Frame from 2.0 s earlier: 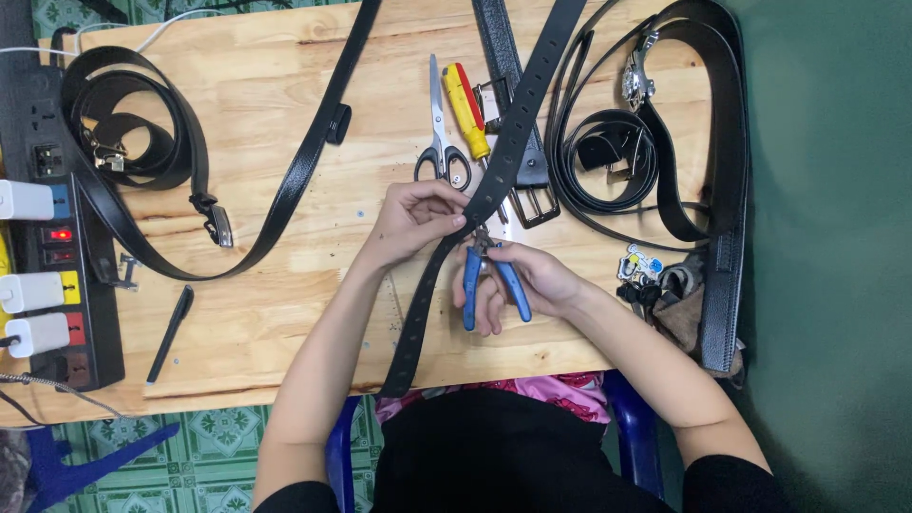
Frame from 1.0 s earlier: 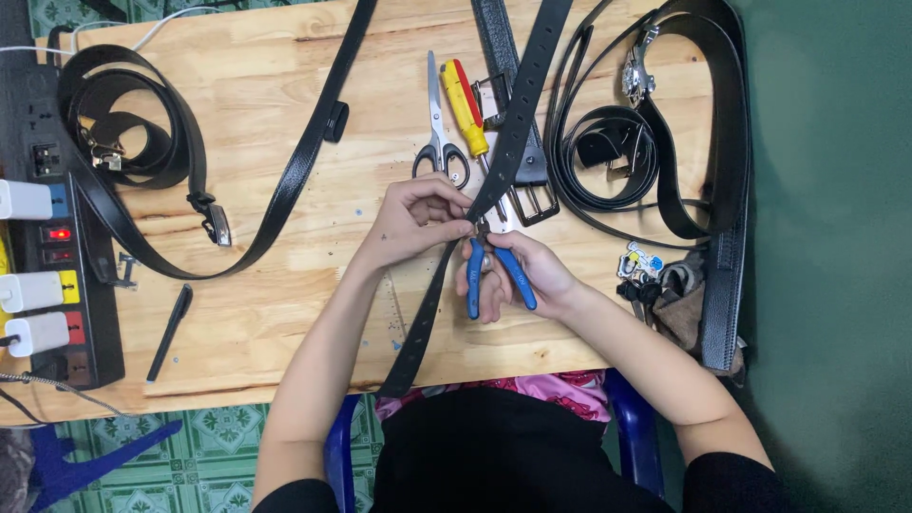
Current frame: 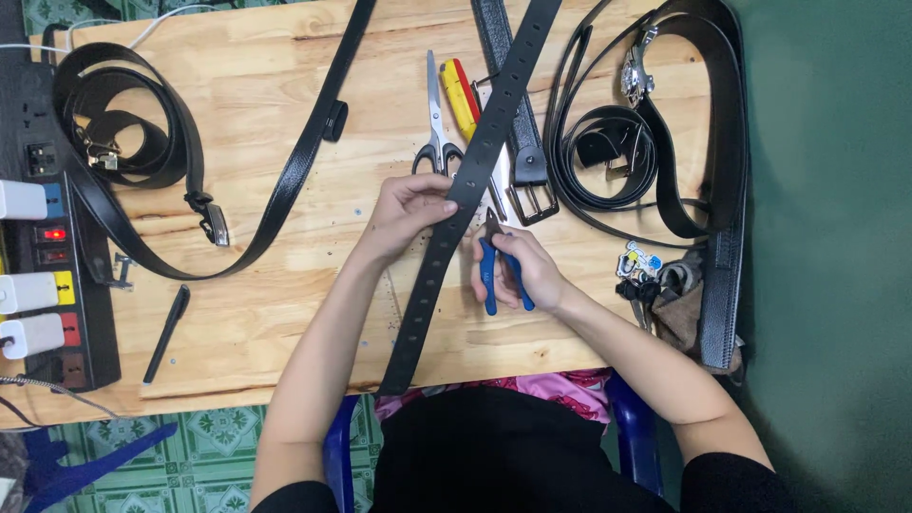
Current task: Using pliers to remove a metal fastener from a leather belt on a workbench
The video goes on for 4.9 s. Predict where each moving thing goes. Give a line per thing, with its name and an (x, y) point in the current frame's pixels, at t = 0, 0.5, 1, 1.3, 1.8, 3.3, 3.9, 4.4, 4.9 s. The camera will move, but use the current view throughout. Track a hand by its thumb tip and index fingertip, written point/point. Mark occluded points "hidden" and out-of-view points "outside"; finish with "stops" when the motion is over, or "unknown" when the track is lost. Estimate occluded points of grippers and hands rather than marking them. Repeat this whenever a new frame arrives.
black perforated leather belt: (483, 151) (493, 154) (495, 153) (493, 155) (494, 151) (503, 171) stops
left hand: (459, 209)/(463, 189) (466, 218)/(474, 200) (470, 220)/(475, 197) (470, 221)/(475, 196) (469, 218)/(475, 195) (463, 235)/(481, 213) (464, 239)/(481, 219) stops
right hand: (491, 238)/(470, 254) (485, 243)/(457, 261) (481, 249)/(456, 266) (481, 245)/(459, 263) (483, 241)/(467, 263) (489, 249)/(473, 279) (485, 253)/(477, 282) (482, 236)/(489, 300) (487, 254)/(476, 283)

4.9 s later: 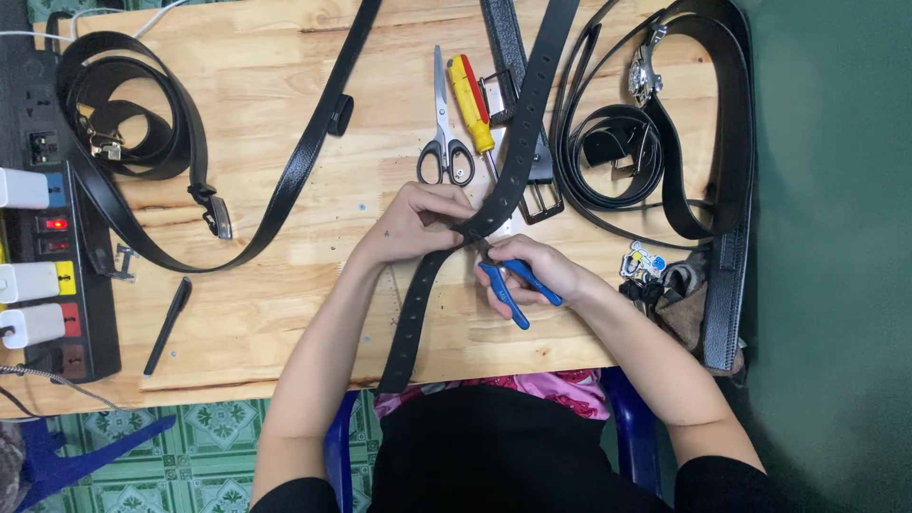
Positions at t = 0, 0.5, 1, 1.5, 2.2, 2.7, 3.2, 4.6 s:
left hand: (465, 237)/(485, 218) (473, 241)/(485, 210) (478, 232)/(486, 206) (478, 213)/(487, 186) (483, 214)/(488, 174) (482, 216)/(490, 185) (483, 218)/(495, 193) (480, 210)/(488, 182)
right hand: (491, 251)/(480, 281) (498, 256)/(488, 285) (501, 248)/(488, 275) (497, 233)/(482, 259) (498, 230)/(473, 256) (497, 237)/(475, 261) (499, 236)/(482, 263) (496, 235)/(486, 261)

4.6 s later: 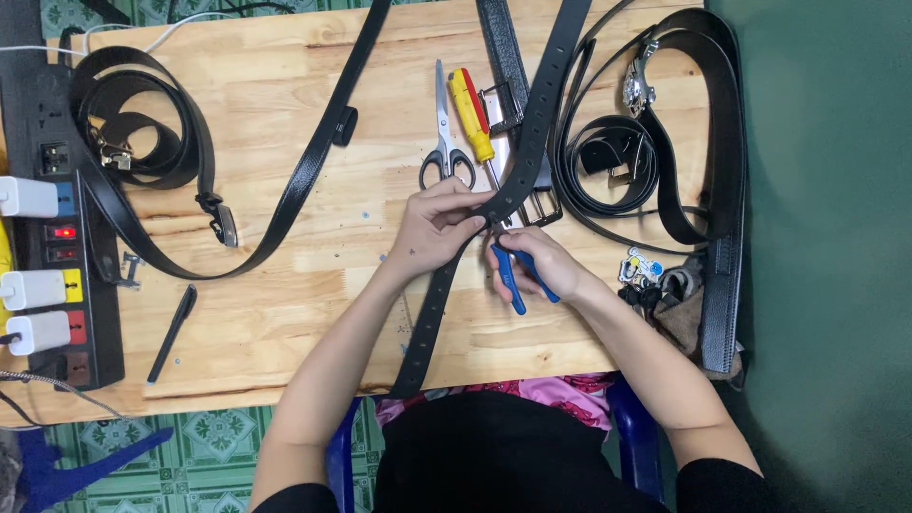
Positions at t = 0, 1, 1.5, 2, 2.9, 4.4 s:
black perforated leather belt: (524, 168) (504, 157) (511, 167) stops
blue-handled pliers: (513, 259) (505, 258) (507, 263) (505, 264) (500, 261) (493, 265)
right hand: (498, 238)/(489, 264) (494, 231)/(476, 257) (501, 235)/(471, 262) (497, 237)/(471, 266) (494, 224)/(475, 273) (495, 227)/(456, 272)

